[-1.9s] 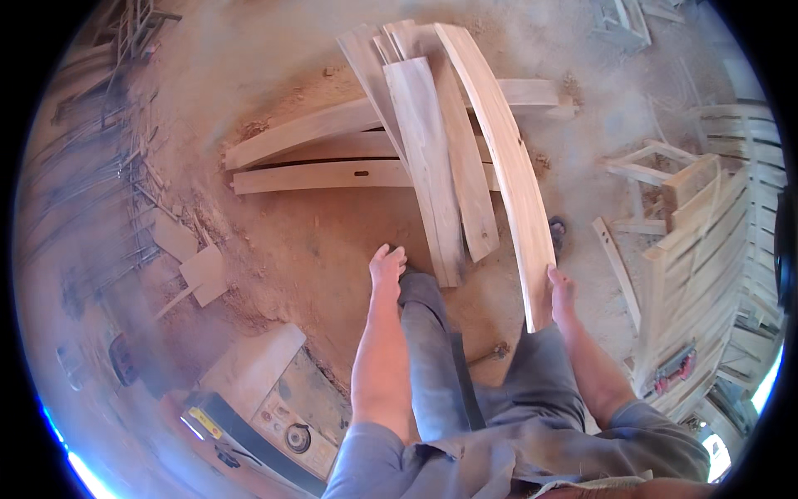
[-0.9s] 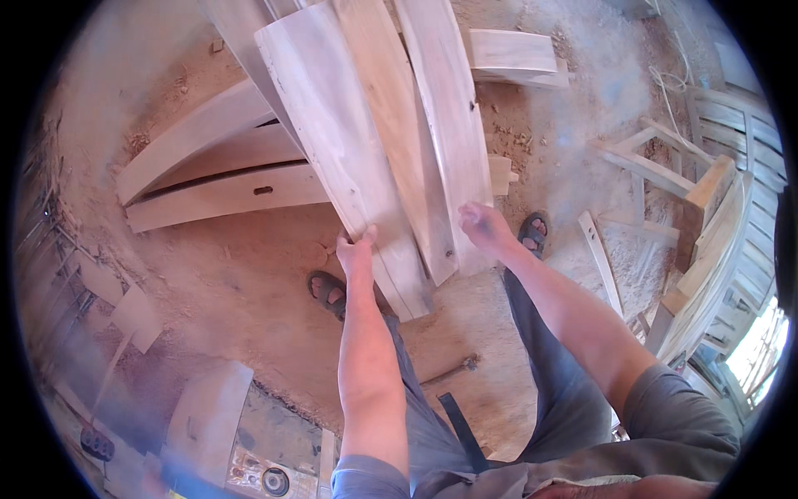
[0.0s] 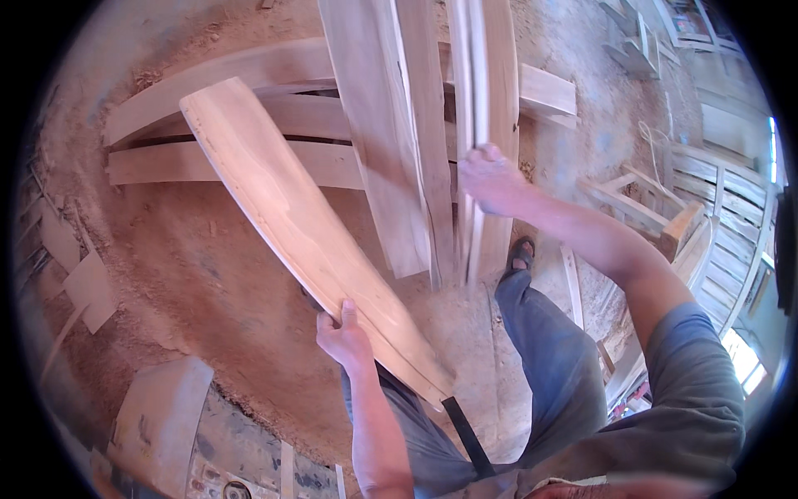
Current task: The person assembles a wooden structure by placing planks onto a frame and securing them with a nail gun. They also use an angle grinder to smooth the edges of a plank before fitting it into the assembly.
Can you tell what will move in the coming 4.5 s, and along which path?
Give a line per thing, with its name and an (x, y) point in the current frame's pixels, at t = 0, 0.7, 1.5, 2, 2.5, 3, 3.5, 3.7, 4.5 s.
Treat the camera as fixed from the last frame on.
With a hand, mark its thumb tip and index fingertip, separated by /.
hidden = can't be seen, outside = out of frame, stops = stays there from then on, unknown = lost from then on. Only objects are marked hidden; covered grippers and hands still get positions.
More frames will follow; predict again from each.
curved pale plank with a long crack: (305, 237) (337, 222) (554, 210) (669, 434) (640, 444) (630, 437) (627, 431) (617, 432) (610, 402)
curved tan plank: (471, 119) (491, 144) stops
curved light wooden plank: (426, 125) (432, 132) (351, 99) stops
left hand: (348, 303)/(349, 314) (362, 289)/(362, 298) (557, 321)/(555, 322) (677, 476)/(678, 429) (670, 436)/(664, 419) (652, 426)/(645, 418) (625, 434)/(623, 427) (615, 435)/(613, 429) (578, 449)/(578, 438)
right hand: (479, 187)/(474, 177) (429, 186)/(452, 150) (580, 355)/(567, 295) outside/(539, 496) outside outside/(565, 496) (560, 483)/(550, 483) (560, 473)/(551, 472) (571, 433)/(565, 432)

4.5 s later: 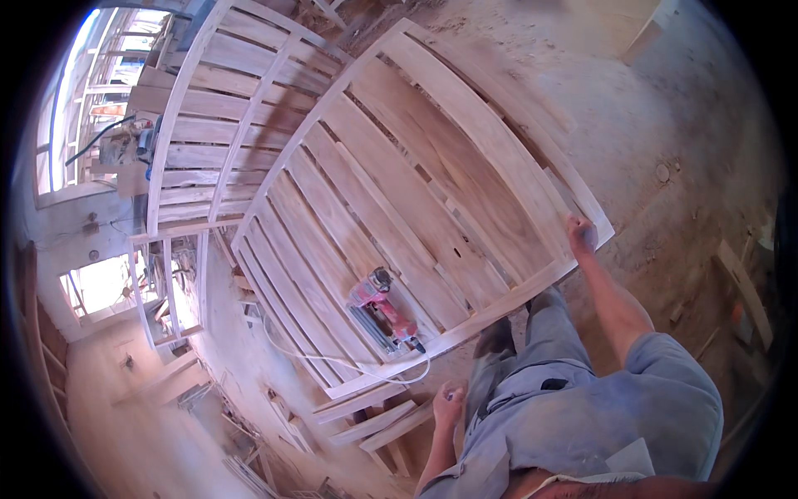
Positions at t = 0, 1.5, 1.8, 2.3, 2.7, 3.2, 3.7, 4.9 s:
curved pale plank with a long crack: (489, 131) (489, 143) (493, 142) (494, 149) (494, 148) (489, 137) (485, 139) (496, 146)
left hand: (461, 389)/(451, 383) (464, 385)/(453, 378) (460, 379)/(450, 372) (468, 380)/(458, 374) (475, 384)/(463, 378) (478, 383)/(468, 376) (470, 384)/(459, 378) (473, 370)/(465, 362)
right hand: (570, 215)/(571, 224) (566, 211)/(567, 217) (571, 213)/(570, 211) (565, 261)/(576, 264) (568, 250)/(599, 236) (554, 246)/(550, 213) (551, 239)/(545, 204) (595, 308)/(594, 302)

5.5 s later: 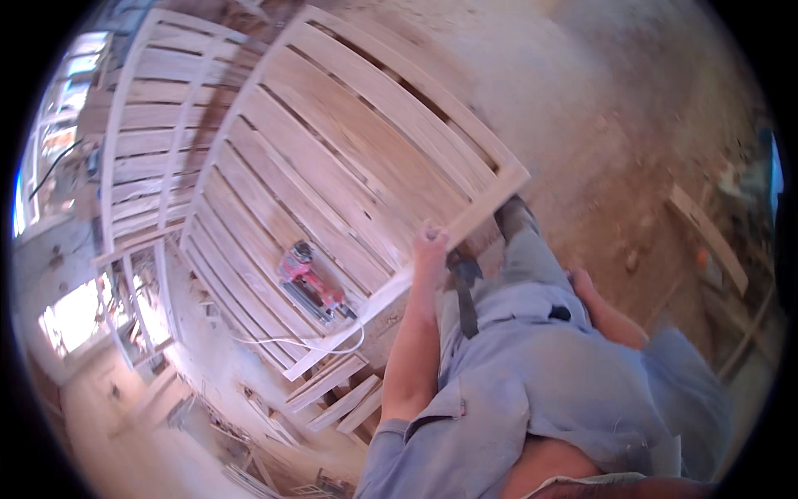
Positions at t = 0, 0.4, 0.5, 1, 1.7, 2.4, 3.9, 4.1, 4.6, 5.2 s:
curved pale plank with a long crack: (401, 106) (381, 99) (380, 96) (379, 93) (378, 88) (384, 87) (500, 379) (502, 400) (488, 408) (455, 453)
left hand: (446, 231)/(429, 219) (459, 156)/(428, 148) (451, 147)/(420, 142) (438, 134)/(406, 140) (453, 139)/(421, 130) (452, 128)/(411, 122) (497, 418)/(499, 406) (515, 433)/(514, 423) (528, 438)/(523, 428) (476, 479)/(479, 470)
right hand: (563, 275)/(565, 274) (596, 232)/(593, 226) (603, 227)/(600, 219) (609, 202)/(605, 196) (599, 230)/(600, 225) (582, 223)/(582, 216) (519, 328)/(494, 320) (489, 351)/(459, 343) (396, 378)/(406, 370) (369, 401)/(382, 399)

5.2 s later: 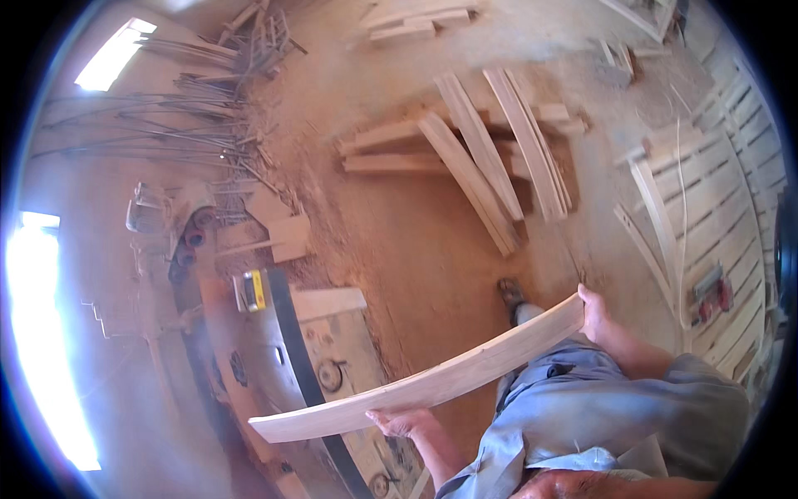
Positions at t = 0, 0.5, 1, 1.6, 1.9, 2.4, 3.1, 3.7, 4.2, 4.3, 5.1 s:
curved pale plank with a long crack: (430, 384) (291, 226) (271, 122) (241, 93) (231, 69) (245, 34) (274, 16) outside outside outside outside
left hand: (368, 414)/(369, 401) (261, 249)/(272, 240) (271, 126)/(275, 126) (225, 130)/(231, 133) (216, 110)/(221, 111) (230, 63)/(235, 65) (249, 30)/(255, 31) outside/(256, 1) outside outside outside
right hand: (579, 284)/(565, 297) (473, 153)/(468, 163) (434, 128)/(430, 137) (305, 55)/(310, 59) (266, 39)/(270, 39) (284, 11)/(289, 6) outside outside outside stops

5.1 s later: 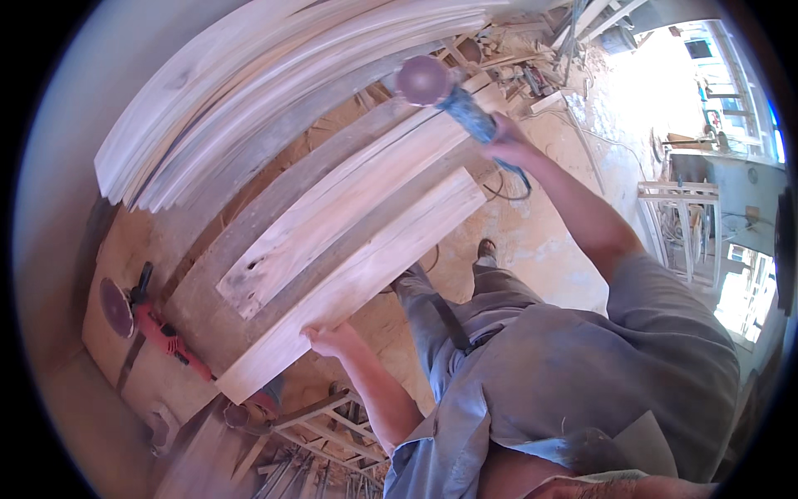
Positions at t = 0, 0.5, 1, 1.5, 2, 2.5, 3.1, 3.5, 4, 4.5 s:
curved pale plank with a long crack: (355, 281) (412, 198) (471, 166) (471, 166) (471, 166) (471, 166) (461, 171) (455, 169) (455, 169) (451, 179)
blue-grey angle grinder with sanding disc: (468, 112) (583, 174) (588, 157) (606, 151) (593, 140) (584, 140) (577, 124) (570, 127) (578, 126) (570, 112)
left hand: (301, 329)/(309, 316) (377, 240)/(387, 236) (598, 167)/(588, 166) (597, 141)/(587, 155) (558, 143)/(558, 158) (565, 126)/(562, 144) (517, 144)/(504, 149) (553, 118)/(552, 135) (547, 135)/(540, 142) (489, 147)/(442, 135)
right hand: (484, 150)/(486, 129) (578, 205)/(576, 198) (590, 197)/(581, 177) (612, 184)/(598, 177) (595, 156)/(581, 160) (592, 163)/(579, 163) (584, 140)/(565, 144) (582, 149)/(569, 149) (587, 144)/(567, 148) (580, 128)/(562, 134)

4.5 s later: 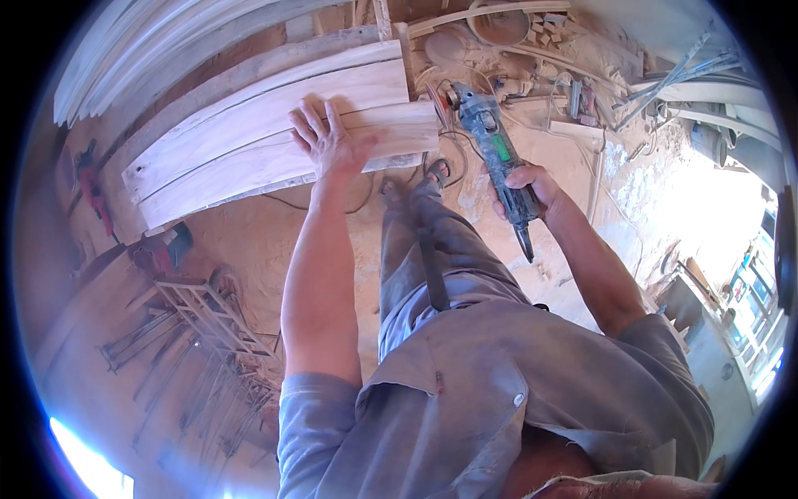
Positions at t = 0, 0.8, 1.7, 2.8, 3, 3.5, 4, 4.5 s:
blue-grey angle grinder with sanding disc: (497, 152) (494, 164) (493, 161) (495, 160) (493, 160) (492, 165) (509, 238) (536, 248)
right hand: (513, 182)/(486, 173) (509, 197)/(479, 185) (510, 195)/(483, 185) (510, 191)/(480, 181) (508, 191)/(481, 182) (504, 195)/(478, 186) (515, 255)/(498, 249) (536, 261)/(522, 250)

